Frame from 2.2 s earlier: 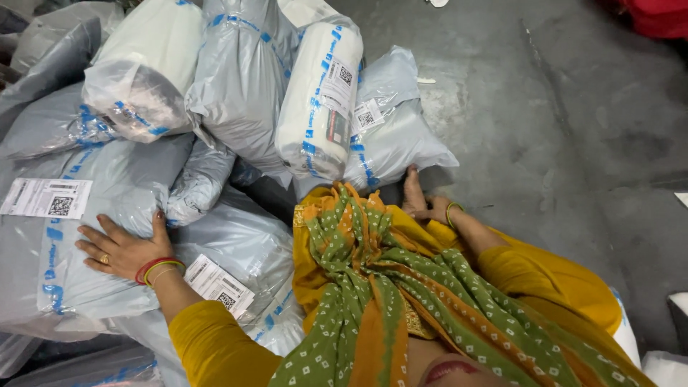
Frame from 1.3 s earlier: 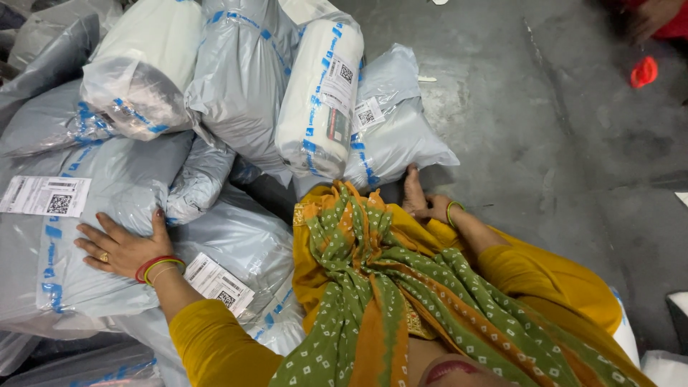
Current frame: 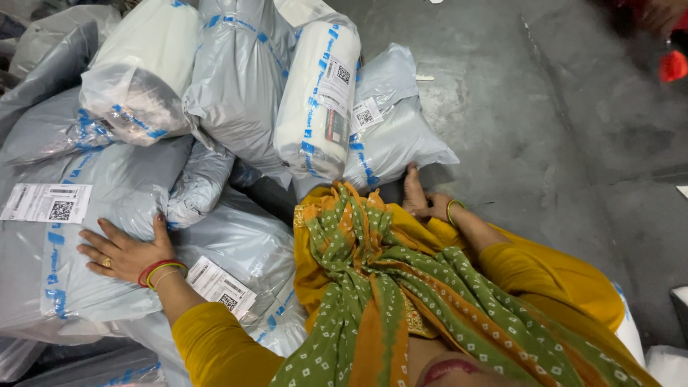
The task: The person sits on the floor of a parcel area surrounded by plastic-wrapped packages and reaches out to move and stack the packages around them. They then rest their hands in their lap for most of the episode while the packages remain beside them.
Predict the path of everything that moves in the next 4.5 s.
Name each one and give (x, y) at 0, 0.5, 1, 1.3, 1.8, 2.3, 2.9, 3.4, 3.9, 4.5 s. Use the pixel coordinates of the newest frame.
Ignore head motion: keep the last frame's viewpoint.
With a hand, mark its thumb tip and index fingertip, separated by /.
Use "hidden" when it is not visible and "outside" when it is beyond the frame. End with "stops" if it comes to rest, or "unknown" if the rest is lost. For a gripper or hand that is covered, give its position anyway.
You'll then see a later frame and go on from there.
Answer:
right hand: (414, 215)/(423, 198) (414, 215)/(423, 197) (415, 215)/(424, 198) (414, 215)/(424, 199) (415, 215)/(423, 197) (414, 215)/(424, 198) (416, 186)/(421, 176) outside/(448, 386) outside/(537, 370) outside

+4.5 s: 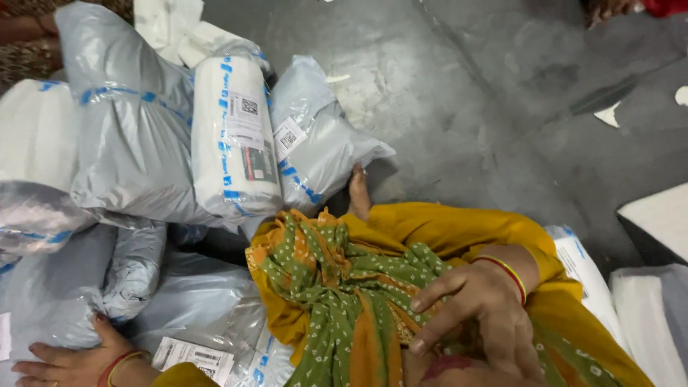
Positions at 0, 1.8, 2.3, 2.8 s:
right hand: (485, 367)/(477, 373) (538, 365)/outside outside (637, 363)/(591, 382)

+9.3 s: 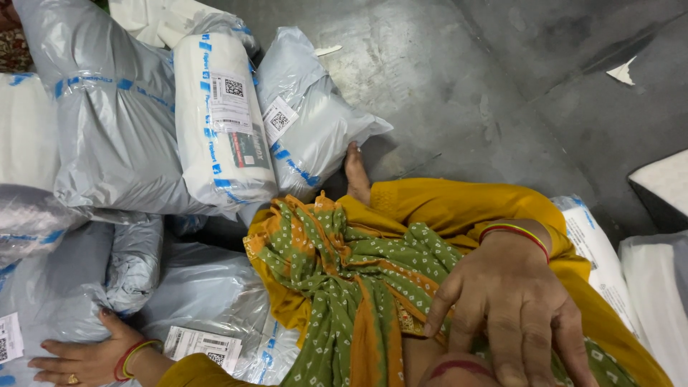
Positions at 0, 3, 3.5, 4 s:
right hand: outside (590, 272)/(610, 231) (491, 172)/(493, 144) (362, 120)/(354, 110)

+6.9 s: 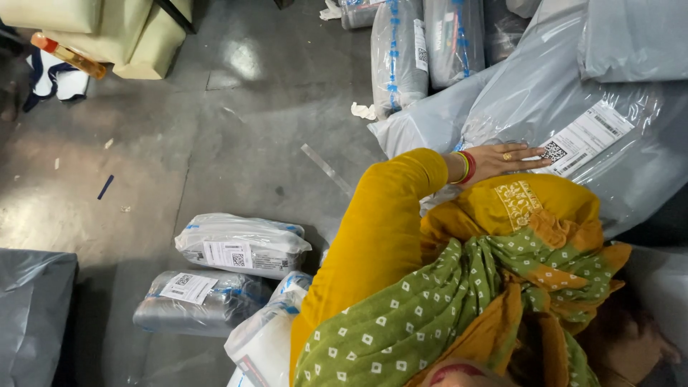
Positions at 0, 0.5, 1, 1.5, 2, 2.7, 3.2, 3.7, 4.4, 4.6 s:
left hand: (474, 183)/(543, 168) (472, 180)/(541, 161) (476, 176)/(544, 157) (526, 183)/(540, 175) outside (632, 384)/(664, 381) (643, 385)/outside (653, 379)/(671, 381) (656, 383)/outside (658, 383)/(676, 386)

